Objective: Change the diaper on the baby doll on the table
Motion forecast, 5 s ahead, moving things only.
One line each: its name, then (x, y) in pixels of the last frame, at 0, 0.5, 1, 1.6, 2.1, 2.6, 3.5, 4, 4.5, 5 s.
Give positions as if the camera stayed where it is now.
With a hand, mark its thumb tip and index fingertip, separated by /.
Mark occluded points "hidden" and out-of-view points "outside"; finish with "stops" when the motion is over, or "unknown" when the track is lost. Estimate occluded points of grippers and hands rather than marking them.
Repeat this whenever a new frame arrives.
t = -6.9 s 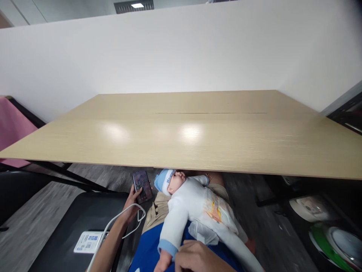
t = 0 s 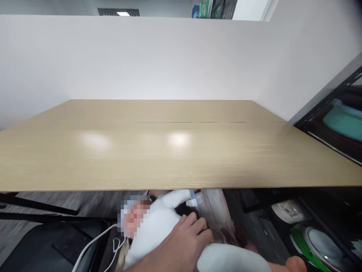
baby doll in white outfit: (170, 236) (169, 244) (167, 244) (159, 241) (149, 260) (196, 205) (179, 159) (176, 137) (173, 122) (173, 122)
white diaper with orange print: hidden (208, 205) (199, 222) (198, 198) (198, 198) hidden hidden hidden hidden hidden
left hand: outside/(208, 249) (218, 264)/(209, 258) (221, 266)/(208, 257) (186, 247)/(188, 242) unknown

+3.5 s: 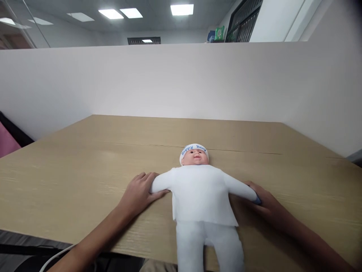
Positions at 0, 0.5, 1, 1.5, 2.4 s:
baby doll in white outfit: (202, 206) (196, 168) (192, 146) stops
left hand: (166, 190)/(158, 181) (169, 158)/(161, 152) (167, 141)/(161, 136) (162, 143)/(158, 138) (152, 139)/(152, 142)
right hand: (242, 197)/(238, 190) (223, 163)/(223, 159) (216, 145)/(219, 142) (219, 148)/(225, 139) (229, 146)/(228, 146)

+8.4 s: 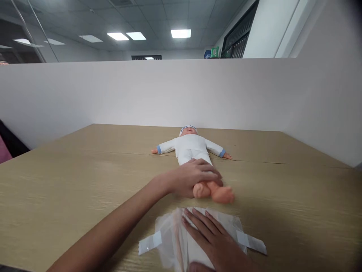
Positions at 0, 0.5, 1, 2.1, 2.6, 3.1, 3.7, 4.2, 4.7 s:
baby doll in white outfit: (192, 153) (184, 140) (184, 140) (189, 150) (190, 151) (193, 165) stops
white diaper with orange print: (195, 243) (192, 201) (190, 187) (191, 185) (191, 185) (191, 187) (192, 159) (192, 164) (194, 172)
left hand: (206, 191)/(221, 188) (207, 153)/(215, 144) (209, 162)/(215, 152) (165, 199)/(182, 183) (167, 188)/(182, 186) (177, 200)/(180, 190) (183, 143)/(180, 148) (185, 144)/(185, 152) unknown
right hand: (188, 264)/(181, 222) (182, 169)/(179, 158) (200, 167)/(195, 158) (216, 190)/(207, 188) (220, 190)/(207, 188) (210, 201)/(197, 180) (204, 151)/(203, 154) (203, 151)/(199, 154) (223, 170)/(225, 171)

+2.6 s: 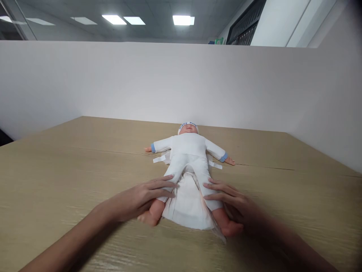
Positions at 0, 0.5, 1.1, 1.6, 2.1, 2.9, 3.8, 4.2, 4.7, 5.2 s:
baby doll in white outfit: (188, 154) (191, 172) stops
white diaper with orange print: (188, 200) (188, 200) (190, 164) (190, 168) (192, 179) (193, 183) (191, 184) (191, 186) (189, 181) (190, 186)
left hand: (158, 201)/(177, 200) (171, 216)/(174, 204) (181, 147)/(177, 152) (183, 147)/(182, 155) unknown
right hand: (222, 204)/(207, 200) (210, 216)/(196, 191) (206, 156)/(203, 159) (204, 154)/(199, 156) (225, 179)/(227, 179) (225, 183)/(232, 185) (203, 161)/(204, 164) (211, 189)/(204, 166) (209, 182)/(202, 166) (173, 168)/(182, 167)

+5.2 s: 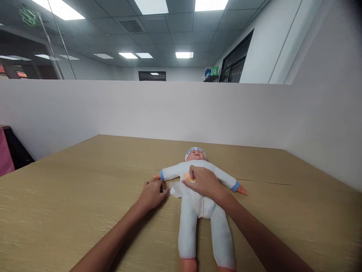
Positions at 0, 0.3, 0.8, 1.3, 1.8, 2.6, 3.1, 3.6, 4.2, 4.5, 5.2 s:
white diaper with orange print: (199, 198) (200, 198) (200, 199) (199, 196) (202, 196) (200, 197) (202, 197) (203, 196) (205, 193) stops
left hand: (169, 189)/(163, 192) (172, 183)/(164, 192) (172, 177)/(168, 187) (186, 170)/(180, 180) (189, 169)/(183, 178) (183, 168)/(176, 178) (195, 168)/(191, 179) (194, 179)/(189, 171) (204, 225)/(201, 231) (202, 215)/(193, 212) (201, 210)/(200, 209)
right hand: (185, 180)/(193, 179) (185, 181)/(186, 174) (183, 183)/(183, 183) (191, 181)/(195, 181) (189, 180)/(196, 183) (184, 184)/(186, 182) (192, 176)/(198, 183) (196, 175)/(202, 182) (208, 228)/(209, 230) (210, 214)/(215, 220) (210, 222)/(208, 212)

